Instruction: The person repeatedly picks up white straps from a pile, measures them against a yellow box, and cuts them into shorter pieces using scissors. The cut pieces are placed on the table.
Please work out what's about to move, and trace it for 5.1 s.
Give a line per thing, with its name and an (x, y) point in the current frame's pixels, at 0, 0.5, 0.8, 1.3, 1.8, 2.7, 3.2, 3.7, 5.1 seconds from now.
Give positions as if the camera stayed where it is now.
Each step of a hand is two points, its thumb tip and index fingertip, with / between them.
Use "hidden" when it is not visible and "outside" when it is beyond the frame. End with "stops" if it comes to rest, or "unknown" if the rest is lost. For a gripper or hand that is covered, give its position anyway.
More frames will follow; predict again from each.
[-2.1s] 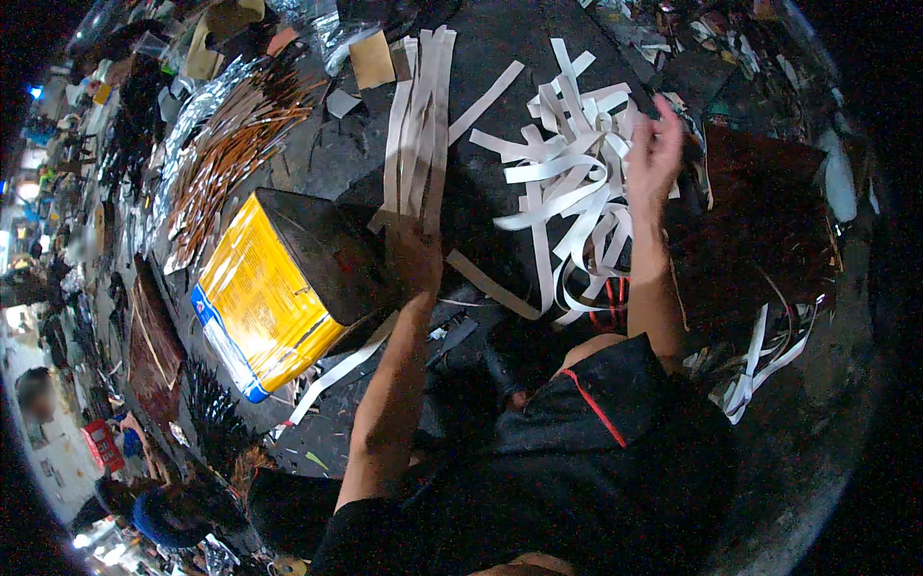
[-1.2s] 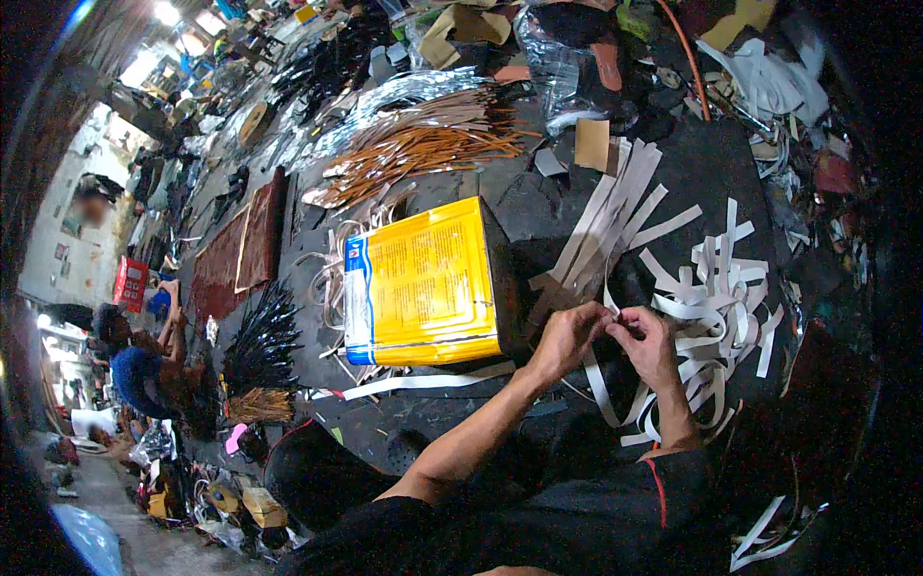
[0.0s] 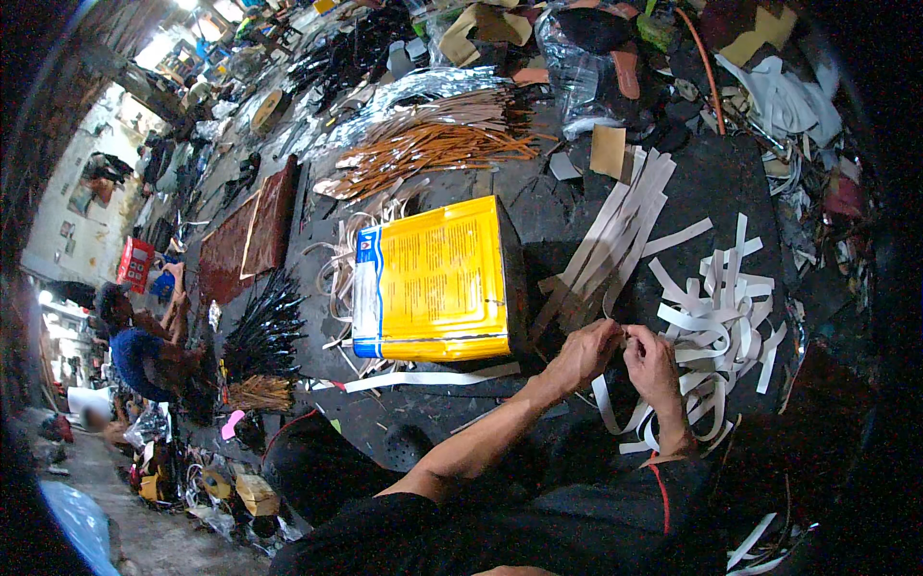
white strap: (630, 258) (634, 262) (634, 260) (635, 267) (620, 255) (685, 324) (625, 380) (708, 355) hidden
left hand: (606, 345)/(616, 328) (615, 348)/(608, 336) (623, 327)/(606, 326) (625, 327)/(620, 323) (297, 191)/(305, 190) (762, 195)/(776, 211) (748, 328)/(750, 344) (647, 412)/(648, 407) (576, 298)/(568, 293)
right hand: (627, 346)/(628, 332) (631, 333)/(636, 335) (633, 320)/(633, 326) (655, 316)/(652, 324) (761, 312)/(759, 318) (814, 325)/(824, 315) (752, 337)/(749, 310) (812, 293)/(814, 277) (631, 329)/(646, 311)

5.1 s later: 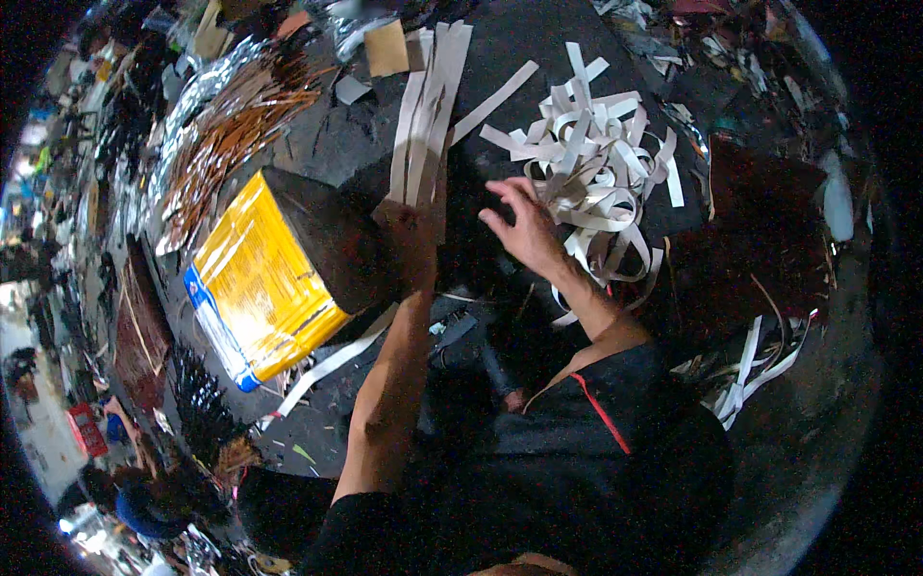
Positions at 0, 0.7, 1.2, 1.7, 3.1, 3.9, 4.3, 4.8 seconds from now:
white strap: hidden (473, 144) (477, 138) (473, 139) (586, 179) (570, 185) stops
white strap: hidden hidden hidden hidden hidden hidden (416, 132) (488, 143)
left hand: (418, 209)/(410, 208) (469, 232)/(464, 205) (470, 228)/(474, 191) (483, 241)/(482, 197) (149, 342)/(151, 337) (427, 190)/(426, 190) (424, 190)/(420, 189) (447, 217)/(453, 217)
right hand: (488, 212)/(495, 185) (485, 234)/(483, 221) (494, 233)/(488, 216) (507, 226)/(505, 220) (661, 139)/(662, 140) (665, 143)/(673, 127) (515, 184)/(508, 181) (485, 173)/(478, 177)

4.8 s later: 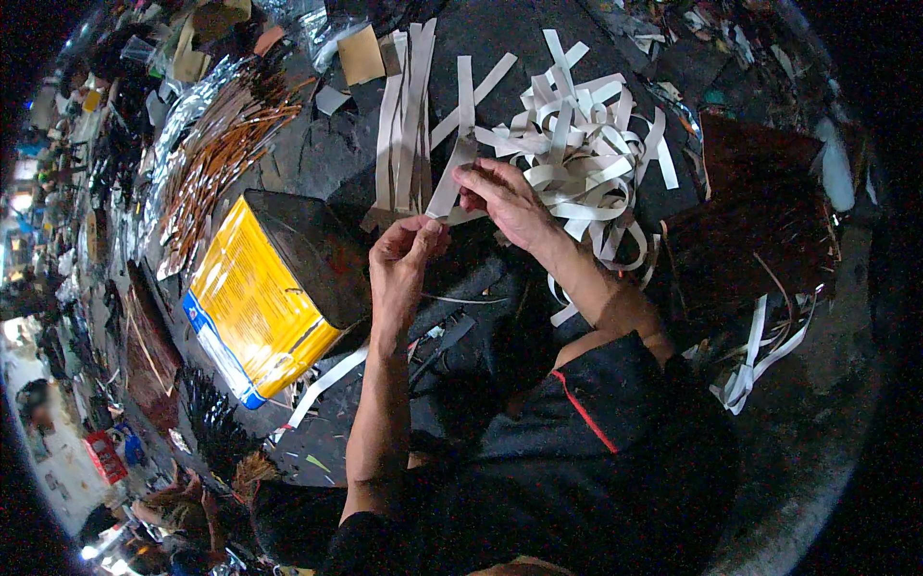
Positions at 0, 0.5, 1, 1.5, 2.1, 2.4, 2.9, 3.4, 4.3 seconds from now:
white strap: (464, 144) (458, 144) (458, 142) (456, 146) (450, 145) (450, 149) (446, 149) (438, 150) (448, 138)
left hand: (430, 224)/(437, 223) (457, 239)/(455, 232) (467, 230)/(463, 229) (469, 240)/(468, 232) (481, 261)/(481, 249) (476, 256)/(472, 252) (471, 244)/(469, 249) (465, 242)/(461, 241) (488, 247)/(484, 248)
right hand: (464, 175)/(459, 180) (465, 234)/(471, 222) (488, 207)/(491, 203) (486, 231)/(485, 218) (493, 253)/(497, 240) (483, 245)/(492, 239) (483, 219)/(482, 217) (471, 218)/(472, 215) (514, 184)/(513, 182)

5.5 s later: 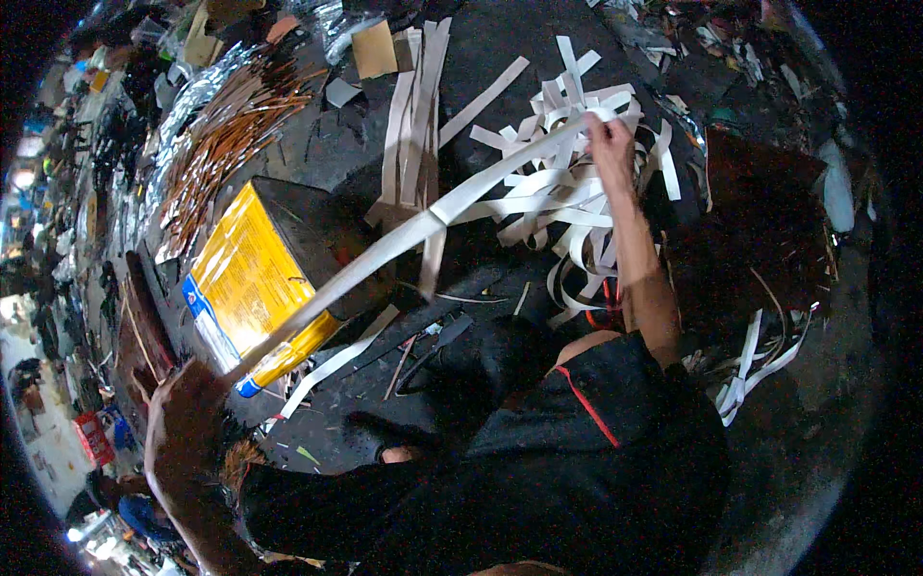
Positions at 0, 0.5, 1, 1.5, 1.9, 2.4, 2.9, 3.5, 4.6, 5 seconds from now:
white strap: (438, 216) (601, 148) (569, 157) hidden hidden hidden hidden hidden hidden hidden
white strap: hidden hidden hidden (418, 108) (431, 127) (435, 132) (437, 132) (444, 142) (455, 135) (441, 209)
left hand: (217, 382)/(207, 392) (313, 312)/(304, 292) (423, 180)/(404, 177) (412, 179)/(407, 176) (434, 212)/(444, 209) (470, 231)/(471, 225) (471, 225)/(471, 222) (474, 244)/(478, 241) (453, 230)/(457, 229) (406, 257)/(395, 255)
right hand: (591, 117)/(589, 124) (658, 113)/(659, 113) (661, 134)/(685, 123) (496, 178)/(493, 162) (455, 214)/(455, 202) (479, 226)/(485, 216) (482, 220)/(485, 212) (482, 249)/(484, 233) (464, 233)/(467, 222) (473, 172)/(481, 168)

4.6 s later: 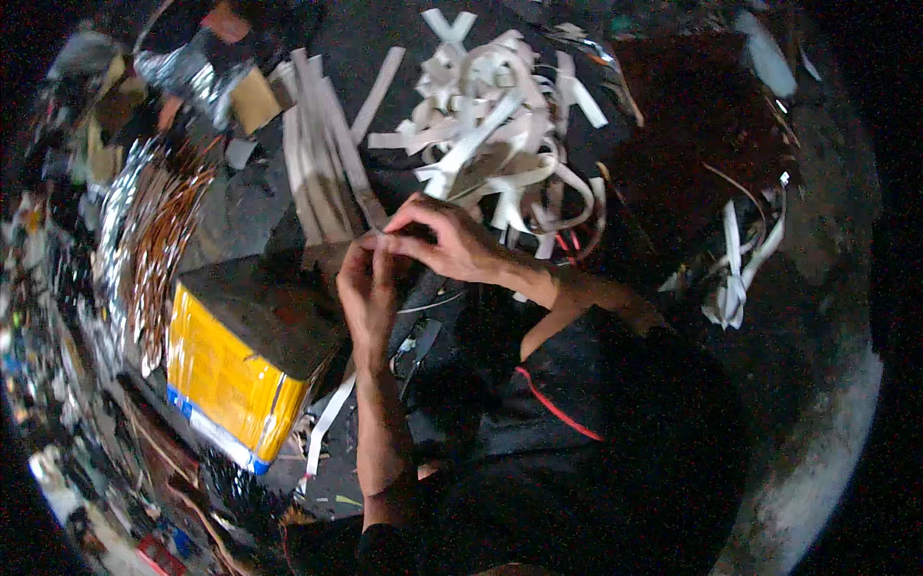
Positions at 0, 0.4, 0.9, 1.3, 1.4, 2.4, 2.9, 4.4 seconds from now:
white strap: (348, 156) (355, 237) (430, 224) (471, 112) (496, 119) hidden hidden hidden
white strap: hidden hidden hidden hidden hidden (313, 186) (370, 185) (374, 211)
left hand: (382, 248)/(387, 244) (332, 302)/(323, 302) (232, 545)/(232, 547) (232, 429)/(233, 421) (242, 296)/(250, 271) (323, 253)/(314, 255) (345, 236)/(354, 232) (314, 314)/(301, 302)
right hand: (390, 249)/(390, 236) (378, 185)/(385, 177) (530, 54)/(539, 53) (542, 38)/(539, 28) (579, 19)/(578, 7) (492, 107)/(498, 93) (382, 212)/(377, 212) (422, 150)/(431, 143)

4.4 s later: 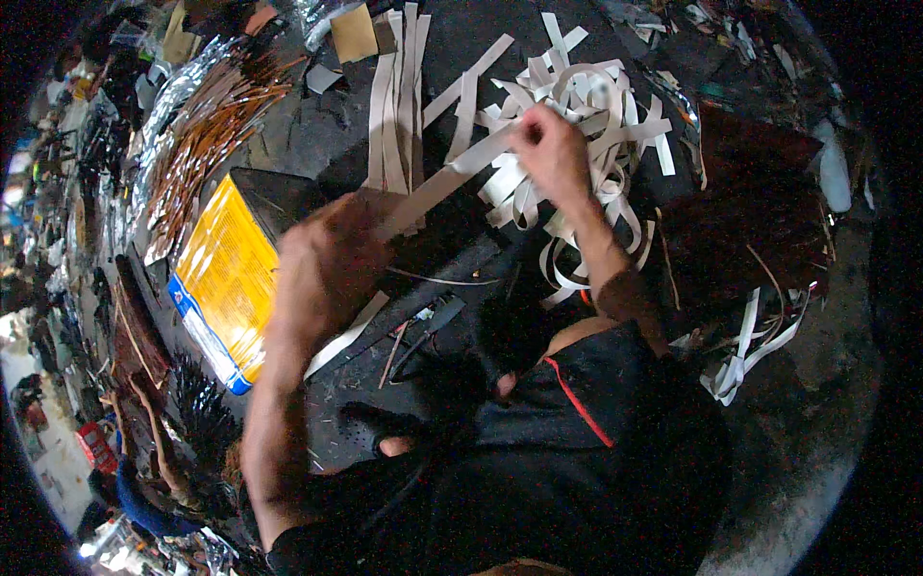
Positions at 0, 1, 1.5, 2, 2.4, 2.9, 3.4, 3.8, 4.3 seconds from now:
white strap: (454, 173) (572, 157) (552, 170) hidden hidden hidden hidden hidden hidden
white strap: hidden hidden hidden hidden (388, 128) (476, 132) (495, 116) (463, 116) (449, 126)
left hand: (365, 246)/(357, 230) (418, 90)/(408, 45) (388, 193)/(380, 188) (368, 194)/(358, 188) (394, 198)/(388, 189) (439, 175)/(457, 180) (432, 216)/(442, 218) (413, 219)/(412, 225) (418, 221)/(418, 201)
right hand: (513, 136)/(523, 133) (703, 96)/(712, 82) (627, 120)/(636, 100) (489, 177)/(487, 158) (424, 197)/(423, 197) (488, 125)/(467, 129) (514, 77)/(497, 78) (474, 122)/(491, 148) (431, 201)/(434, 193)

